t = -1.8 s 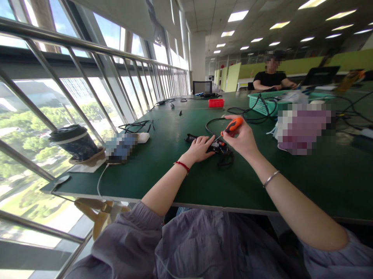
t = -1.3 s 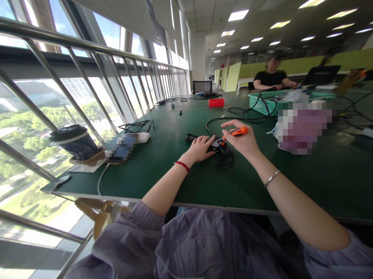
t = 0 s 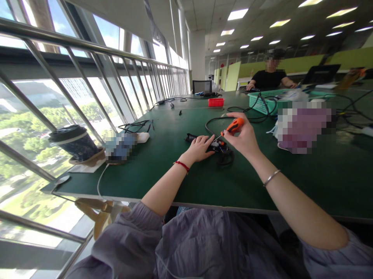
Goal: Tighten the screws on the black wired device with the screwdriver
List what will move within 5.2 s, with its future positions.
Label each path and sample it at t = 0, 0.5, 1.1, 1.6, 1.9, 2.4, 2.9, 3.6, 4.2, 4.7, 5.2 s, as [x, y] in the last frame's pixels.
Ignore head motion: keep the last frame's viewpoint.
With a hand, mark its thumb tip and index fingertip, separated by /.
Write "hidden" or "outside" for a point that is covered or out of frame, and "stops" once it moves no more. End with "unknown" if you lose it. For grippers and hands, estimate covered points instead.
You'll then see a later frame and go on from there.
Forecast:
right hand: [224, 133]/[226, 118] [223, 131]/[222, 129] [225, 132]/[225, 125] [223, 132]/[225, 126] [222, 133]/[224, 124] [223, 132]/[224, 123] [223, 133]/[226, 119] [224, 132]/[224, 125] [223, 133]/[226, 119] [223, 131]/[225, 121] [223, 131]/[225, 124]

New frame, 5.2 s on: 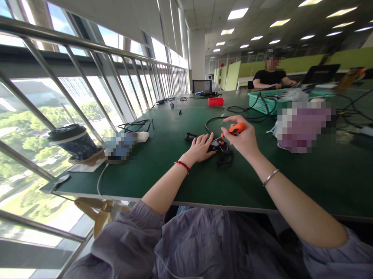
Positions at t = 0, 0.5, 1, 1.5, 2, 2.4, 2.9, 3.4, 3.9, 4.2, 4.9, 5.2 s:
left hand: [215, 152]/[213, 134] [219, 151]/[213, 134] [219, 150]/[212, 134] [217, 149]/[214, 134] [215, 149]/[215, 135] [213, 148]/[217, 137] [214, 146]/[217, 141] [213, 146]/[214, 143] stops
right hand: [223, 131]/[225, 123] [224, 131]/[224, 124] [224, 130]/[224, 125] [225, 130]/[224, 129] [224, 130]/[224, 124] [224, 133]/[226, 117] [224, 133]/[226, 117] [225, 135]/[224, 119] [224, 133]/[223, 122] [224, 134]/[224, 119] [226, 132]/[225, 124] [231, 131]/[231, 130]

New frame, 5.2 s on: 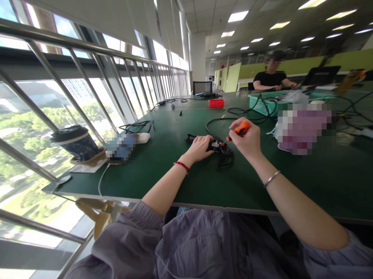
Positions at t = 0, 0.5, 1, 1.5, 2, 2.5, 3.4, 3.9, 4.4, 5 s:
orange-handled screwdriver: [238, 130] [238, 130] [236, 130] [236, 132] [236, 130] [234, 129] [235, 130] [235, 129] [233, 129] [230, 128]
left hand: [213, 152]/[213, 143] [213, 153]/[215, 142] [213, 153]/[215, 142] [204, 151]/[201, 131] [189, 134]/[182, 126] [188, 144]/[185, 141] stops
right hand: [231, 133]/[232, 132] [232, 132]/[233, 132] [228, 129]/[231, 128] [229, 131]/[230, 126] [229, 131]/[230, 125] [228, 131]/[230, 122] [227, 130]/[231, 121] [226, 130]/[229, 122] [226, 132]/[229, 121] [225, 132]/[228, 118]

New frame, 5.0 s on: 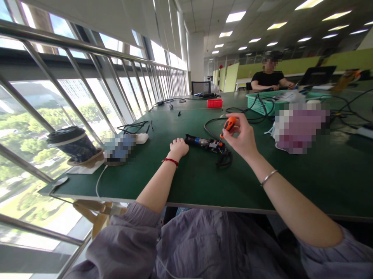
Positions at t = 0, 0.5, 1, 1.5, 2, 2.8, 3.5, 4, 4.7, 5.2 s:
left hand: [186, 144]/[183, 142] [186, 144]/[183, 142] [186, 144]/[183, 142] [186, 144]/[183, 142] [186, 144]/[182, 142] [186, 144]/[183, 141] [186, 144]/[183, 140] [197, 147]/[199, 132] [209, 149]/[208, 138] [206, 149]/[209, 138]
right hand: [222, 132]/[226, 118] [223, 132]/[226, 119] [224, 132]/[226, 120] [224, 131]/[226, 122] [224, 130]/[226, 125] [223, 131]/[226, 120] [225, 130]/[227, 122] [226, 128]/[226, 127] [226, 132]/[227, 119] [225, 130]/[226, 121]

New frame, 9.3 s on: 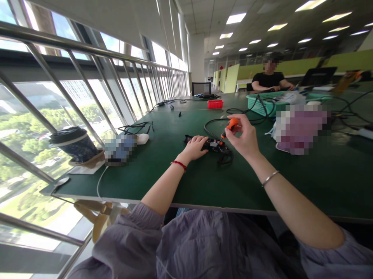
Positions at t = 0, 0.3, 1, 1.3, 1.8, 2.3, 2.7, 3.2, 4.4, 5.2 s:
right hand: [226, 131]/[227, 120] [226, 130]/[227, 127] [225, 131]/[227, 120] [226, 130]/[227, 128] [226, 130]/[226, 130] [226, 130]/[226, 129] [226, 131]/[230, 119] [226, 131]/[228, 122] [226, 129]/[228, 125] [227, 128]/[229, 121]

